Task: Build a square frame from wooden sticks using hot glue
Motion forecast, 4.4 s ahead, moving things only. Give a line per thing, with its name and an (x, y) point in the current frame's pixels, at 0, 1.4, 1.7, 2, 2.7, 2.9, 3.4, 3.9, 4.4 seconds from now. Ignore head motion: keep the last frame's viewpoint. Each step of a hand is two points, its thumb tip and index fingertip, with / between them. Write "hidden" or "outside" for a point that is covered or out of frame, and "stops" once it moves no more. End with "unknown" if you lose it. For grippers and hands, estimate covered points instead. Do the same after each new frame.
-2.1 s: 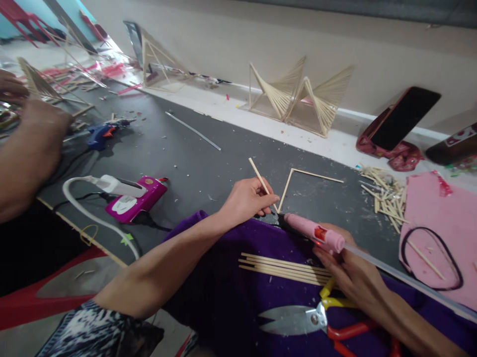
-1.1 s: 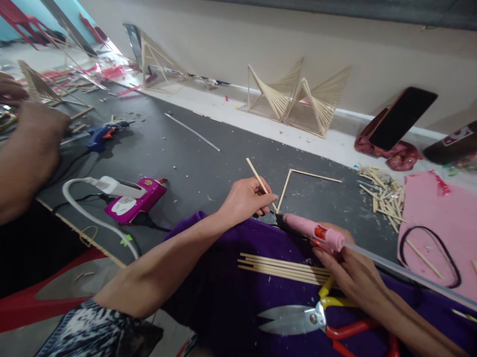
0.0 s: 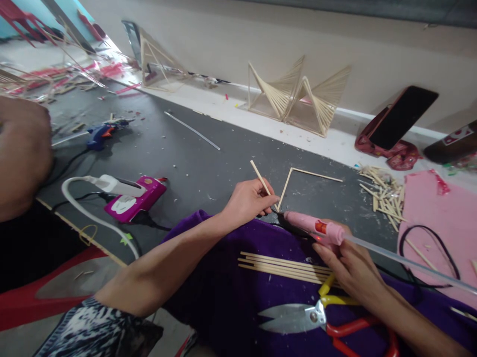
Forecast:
pink hot glue gun: (317, 229) (320, 225) (319, 228) (323, 223) (323, 225) (326, 222) (324, 224) (325, 223) (344, 212)
right hand: (319, 245)/(323, 252) (320, 243)/(319, 240) (320, 246)/(314, 237) (321, 242)/(320, 243) (321, 243)/(318, 240) (324, 241)/(321, 239) (322, 243)/(319, 240) (323, 243)/(316, 239) (339, 234)/(334, 224)

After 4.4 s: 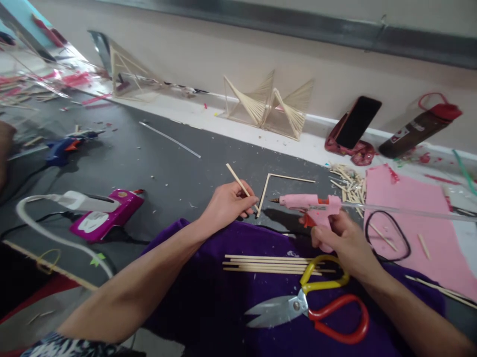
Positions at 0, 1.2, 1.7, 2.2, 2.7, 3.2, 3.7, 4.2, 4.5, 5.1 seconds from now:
pink hot glue gun: (315, 206) (416, 188) (436, 189) (418, 195) stops
single wooden stick: (243, 187) (243, 186) (242, 186) (255, 197) (282, 202) (301, 204) (301, 207) (302, 217) (298, 233) (298, 233)
left hand: (259, 200)/(253, 200) (262, 199)/(254, 197) (262, 200)/(255, 199) (264, 210)/(260, 215) (265, 213)/(265, 208) (270, 207)/(272, 210) (270, 203)/(269, 206) stops
right hand: (312, 226)/(309, 218) (409, 201)/(408, 190) (432, 196)/(430, 193) (358, 204)/(353, 191) (280, 205)/(275, 206) (305, 207)/(299, 203) (291, 208)/(284, 210) (293, 221)/(284, 218) (293, 234)/(278, 229) (294, 236)/(279, 231)

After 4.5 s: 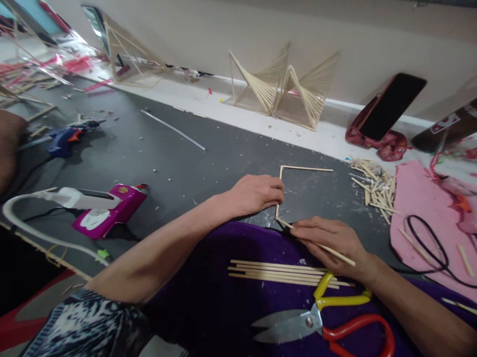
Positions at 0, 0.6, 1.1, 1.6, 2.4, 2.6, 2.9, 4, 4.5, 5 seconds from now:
single wooden stick: (315, 242) (314, 241) (315, 234) (317, 228) (312, 224) stops
left hand: (280, 202)/(280, 204) (279, 203)/(278, 207) (278, 208)/(282, 205) (279, 219)/(280, 206) (279, 218)/(282, 203) (278, 217)/(286, 202) (272, 188)/(269, 191) (275, 216)/(280, 212) stops
right hand: (308, 241)/(291, 235) (308, 243)/(291, 237) (309, 236)/(295, 231) (320, 249)/(306, 208) (305, 227)/(294, 222) stops

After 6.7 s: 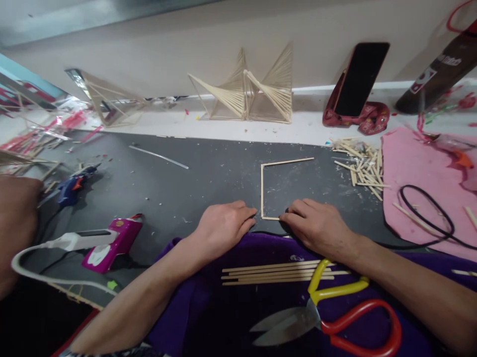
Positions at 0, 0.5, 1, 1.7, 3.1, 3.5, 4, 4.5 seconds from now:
L-shaped wooden stick frame: (262, 166) (262, 166) (262, 166) (262, 166) (261, 166) (261, 165) (261, 165) (248, 170)
left hand: (254, 221)/(258, 215) (257, 233)/(261, 226) (256, 220)/(258, 216) (262, 218)/(257, 224) (259, 218)/(262, 215) (262, 218)/(264, 219) (256, 226)/(265, 218) (258, 216)/(255, 218)

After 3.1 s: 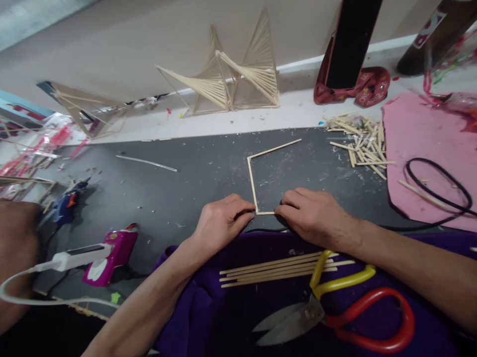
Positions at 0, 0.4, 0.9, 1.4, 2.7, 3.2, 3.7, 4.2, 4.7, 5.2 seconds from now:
L-shaped wooden stick frame: (249, 159) (249, 158) (249, 158) (236, 164) (241, 163) (248, 160) (255, 160) stops
left hand: (252, 215)/(256, 211) (255, 215)/(258, 215) (250, 223)/(258, 214) (251, 214)/(248, 216) (232, 169)/(239, 159) (236, 167)/(244, 155) (247, 182)/(252, 170) (244, 183)/(251, 180) stops
right hand: (284, 213)/(282, 215) (284, 212)/(282, 215) (284, 212)/(280, 214) (285, 213)/(280, 214) (264, 158)/(255, 156) (265, 156)/(261, 154) (274, 155)/(274, 155) (258, 220)/(258, 218) (257, 220)/(265, 219) (259, 216)/(267, 215)

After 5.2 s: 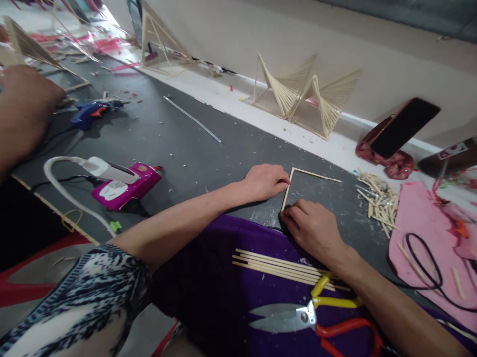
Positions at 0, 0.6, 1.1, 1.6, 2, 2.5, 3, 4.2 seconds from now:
single wooden stick: (311, 227) (309, 218) (306, 217) (303, 213) stops
L-shaped wooden stick frame: (293, 169) (294, 165) (295, 164) (296, 164) (296, 162) (299, 160) stops
left hand: (285, 183)/(288, 185) (286, 183)/(288, 185) (288, 191)/(276, 192) (283, 185)/(275, 187) (282, 185)/(276, 189) (274, 201)/(281, 196) (277, 198)/(276, 198) (274, 196)/(278, 196)
right hand: (287, 215)/(289, 218) (283, 208)/(285, 209) (302, 216)/(299, 212) (298, 210)/(298, 212) (298, 210)/(299, 212) (298, 207)/(299, 209) stops

